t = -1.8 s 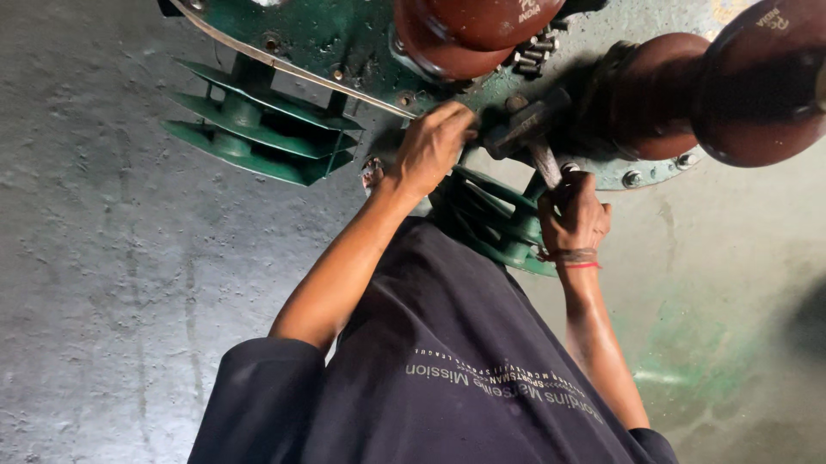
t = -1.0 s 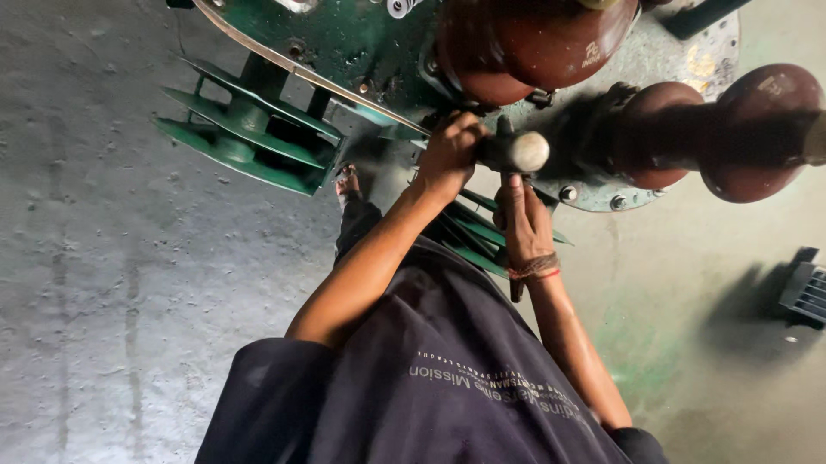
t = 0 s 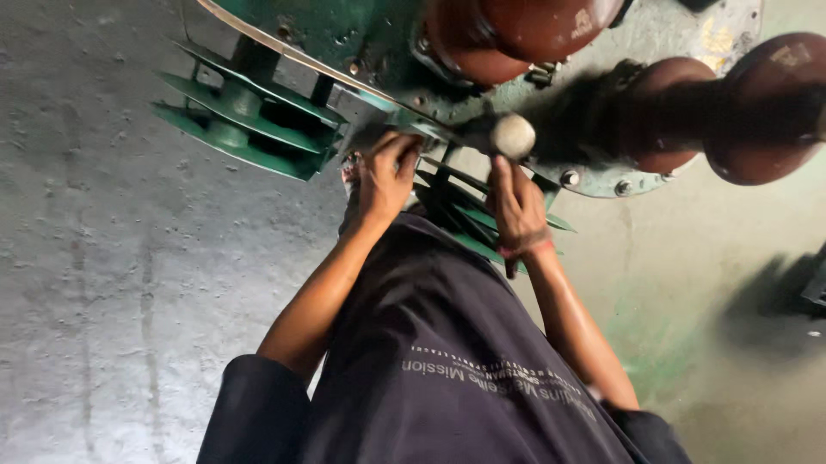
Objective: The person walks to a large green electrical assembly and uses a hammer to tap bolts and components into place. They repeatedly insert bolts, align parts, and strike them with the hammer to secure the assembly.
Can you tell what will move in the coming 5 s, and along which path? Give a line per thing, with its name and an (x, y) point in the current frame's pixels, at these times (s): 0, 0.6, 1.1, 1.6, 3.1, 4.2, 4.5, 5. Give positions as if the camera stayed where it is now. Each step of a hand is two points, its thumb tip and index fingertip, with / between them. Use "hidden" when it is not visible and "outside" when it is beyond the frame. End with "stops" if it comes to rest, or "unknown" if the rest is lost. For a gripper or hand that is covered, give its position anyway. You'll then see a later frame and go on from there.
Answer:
hammer with wooden handle: (501, 142) (518, 140) (532, 139) (533, 141) (555, 143) (553, 142) (553, 140) (551, 122)
steel hex bolt: hidden hidden hidden hidden (423, 152) (446, 117) (421, 96) (374, 32)
left hand: (413, 156)/(417, 146) (385, 134)/(380, 117) (366, 119)/(370, 109) (407, 159)/(413, 153) (418, 158)/(425, 136) (442, 119)/(438, 106) (426, 100)/(424, 90) (363, 39)/(365, 10)
right hand: (510, 167)/(498, 186) (507, 175)/(540, 166) (521, 172)/(548, 167) (534, 144)/(560, 136) (449, 183)/(470, 177) (543, 185)/(573, 166) (548, 185)/(574, 166) (545, 175)/(569, 151)

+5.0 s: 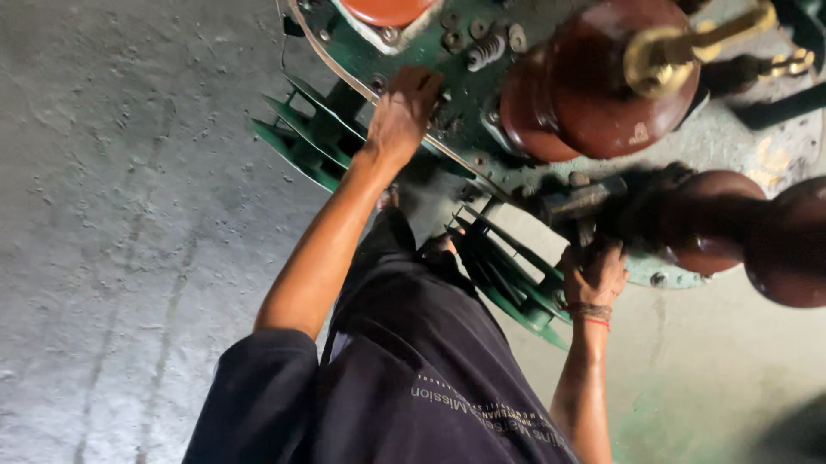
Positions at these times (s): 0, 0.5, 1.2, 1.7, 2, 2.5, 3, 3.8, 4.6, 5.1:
hammer with wooden handle: (583, 209) (621, 239) (605, 250) (616, 222) (623, 204) (602, 183) stops
steel hex bolt: (443, 98) hidden hidden hidden hidden hidden (518, 125) stops
steel hex bolt: hidden outside outside outside outside (524, 199) (540, 253) (445, 159) (386, 104) hidden
left hand: (431, 102)/(439, 81) (396, 136)/(409, 112) outside outside outside (505, 201)/(518, 184) (514, 243)/(536, 237) (445, 172)/(446, 160) (345, 19)/(351, 7) outside
right hand: (569, 255)/(596, 239) (581, 216)/(607, 199) (596, 265)/(603, 274) (614, 264)/(623, 268) (609, 230)/(655, 218) (497, 217)/(509, 207) (501, 257)/(514, 251) (449, 188)/(460, 179) (398, 134)/(407, 130) (405, 154)/(417, 155)

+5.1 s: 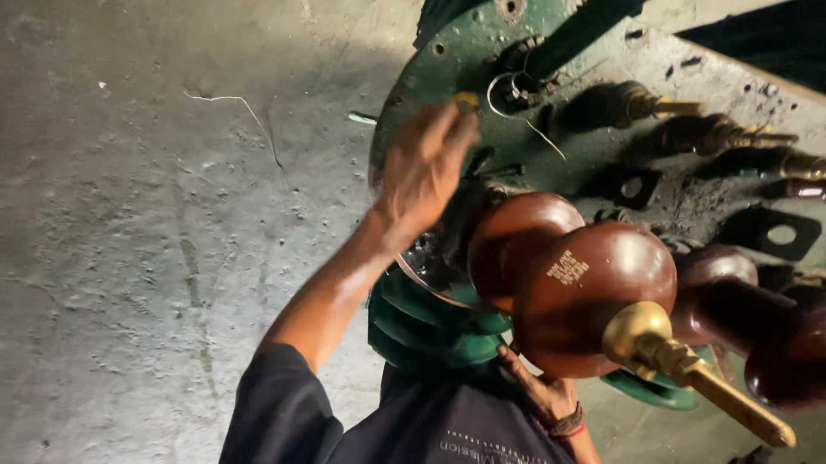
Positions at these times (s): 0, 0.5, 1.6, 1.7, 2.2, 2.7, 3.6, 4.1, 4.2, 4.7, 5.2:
hammer with wooden handle: (722, 360) (722, 360) (722, 360) (722, 360) (722, 360) (722, 360) (722, 360) (722, 360) (722, 360) (681, 321) (685, 319)
steel hex bolt: hidden hidden outside outside (638, 430) (558, 372) (598, 385) (624, 361) (622, 354) (619, 351) (613, 337)
left hand: (479, 138)/(478, 119) (461, 218)/(477, 198) outside outside (628, 424)/(635, 412) (552, 373)/(554, 352) (593, 399)/(598, 392) (612, 364)/(616, 356) (616, 353)/(620, 345) (609, 347)/(619, 344) (606, 334)/(616, 331)
right hand: (505, 356)/(511, 344) (505, 355)/(514, 347) (664, 460)/(675, 453) (658, 454)/(667, 449) (635, 393)/(637, 385) (612, 247)/(613, 247) (583, 379)/(582, 371) (645, 406)/(655, 394) (677, 402)/(698, 398) (680, 374)/(707, 367) (682, 375)/(702, 370)

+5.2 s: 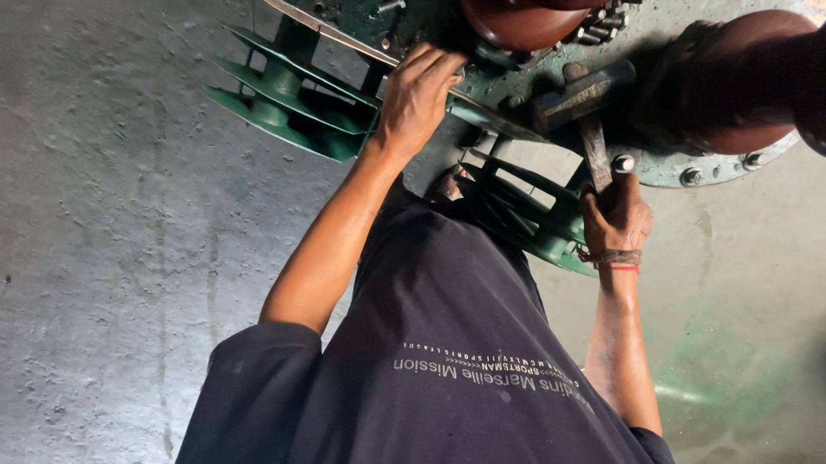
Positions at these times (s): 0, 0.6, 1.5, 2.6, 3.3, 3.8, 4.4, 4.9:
hammer with wooden handle: (589, 116) (586, 160) (489, 60) (503, 44) (540, 56) (526, 62) (532, 67) (498, 50)
steel hex bolt: (457, 72) (454, 71) hidden hidden (472, 64) (462, 73) (470, 74) hidden
left hand: (453, 74)/(458, 59) (463, 85)/(458, 66) (478, 83)/(467, 64) (474, 80)/(468, 67) (475, 82)/(471, 69) (472, 82)/(466, 69) (478, 89)/(473, 75) (474, 77)/(471, 51)
right hand: (584, 193)/(609, 187) (579, 185)/(558, 199) (488, 89)/(499, 116) (488, 71)/(492, 103) (520, 69)/(513, 96) (510, 80)/(504, 107) (510, 76)/(511, 104) (491, 73)/(502, 96)

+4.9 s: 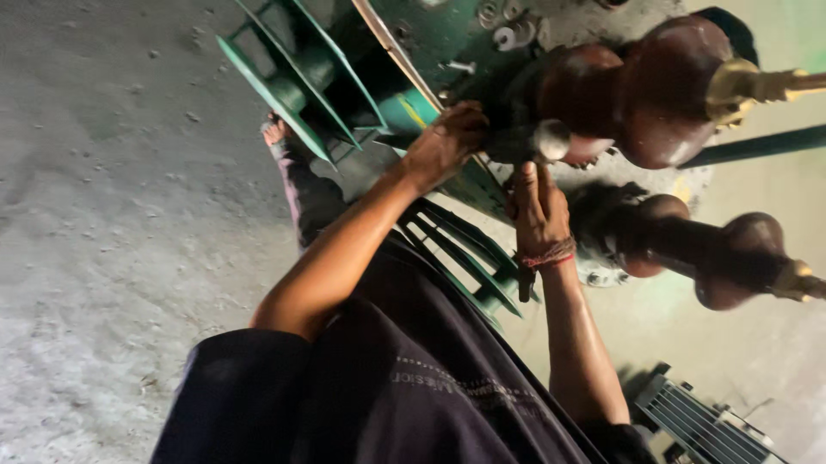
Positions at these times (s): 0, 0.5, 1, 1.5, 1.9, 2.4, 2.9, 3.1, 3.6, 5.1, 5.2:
hammer with wooden handle: (529, 150) (540, 155) (519, 157) (541, 168) (528, 164) (492, 122) (493, 132) (500, 203) (524, 219) hidden hidden
left hand: (486, 151)/(493, 131) (482, 156)/(483, 143) (426, 185)/(426, 176) (444, 157)/(446, 143) (433, 110)/(442, 94) (444, 116)/(454, 103) (448, 125)/(451, 112) (442, 128)/(446, 110) (404, 118)/(412, 98) (391, 199)/(390, 188) (393, 197)/(391, 185)
right hand: (535, 169)/(517, 182) (544, 167)/(522, 190) (538, 172)/(512, 198) (532, 180)/(519, 183) (528, 178)/(506, 192) (487, 131)/(485, 144) (498, 153)/(483, 173) (508, 224)/(494, 240) (511, 239)/(536, 241) (484, 51)/(490, 36) (480, 56)/(484, 45)

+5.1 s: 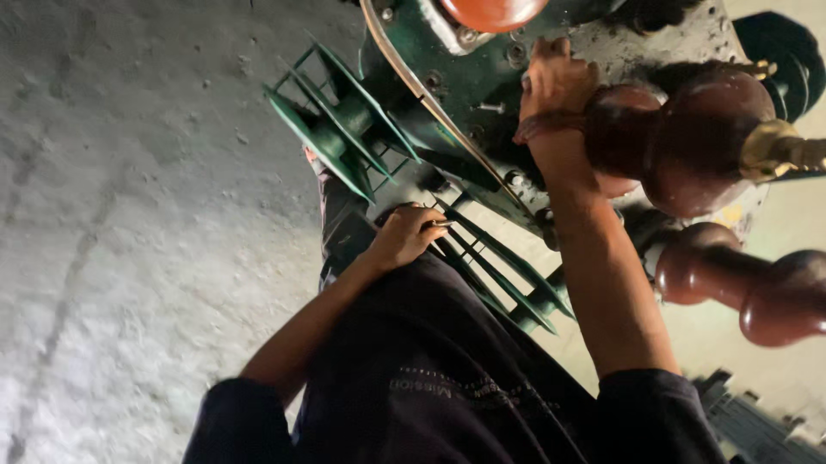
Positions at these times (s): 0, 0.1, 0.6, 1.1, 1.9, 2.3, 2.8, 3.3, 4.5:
hammer with wooden handle: hidden hidden hidden (586, 233) (586, 233) (581, 222) (565, 255) (520, 162) (502, 146)
short dark bolt: (439, 224) (433, 221) (443, 189) (448, 183) (452, 176) (471, 115) (472, 135) (467, 134) hidden
left hand: (438, 231)/(436, 219) (440, 229)/(437, 216) (435, 197)/(440, 186) (445, 187)/(452, 185) (454, 163)/(457, 148) (474, 113)/(475, 94) (472, 144)/(479, 134) (470, 140)/(471, 86) (416, 145)/(411, 121)
right hand: (523, 70)/(528, 55) (519, 76)/(522, 65) (508, 107)/(519, 99) (466, 181)/(468, 177) (492, 214)/(516, 198) (562, 255)/(592, 247) (553, 276)/(557, 263) (532, 188)/(510, 211) (516, 170)/(505, 200)

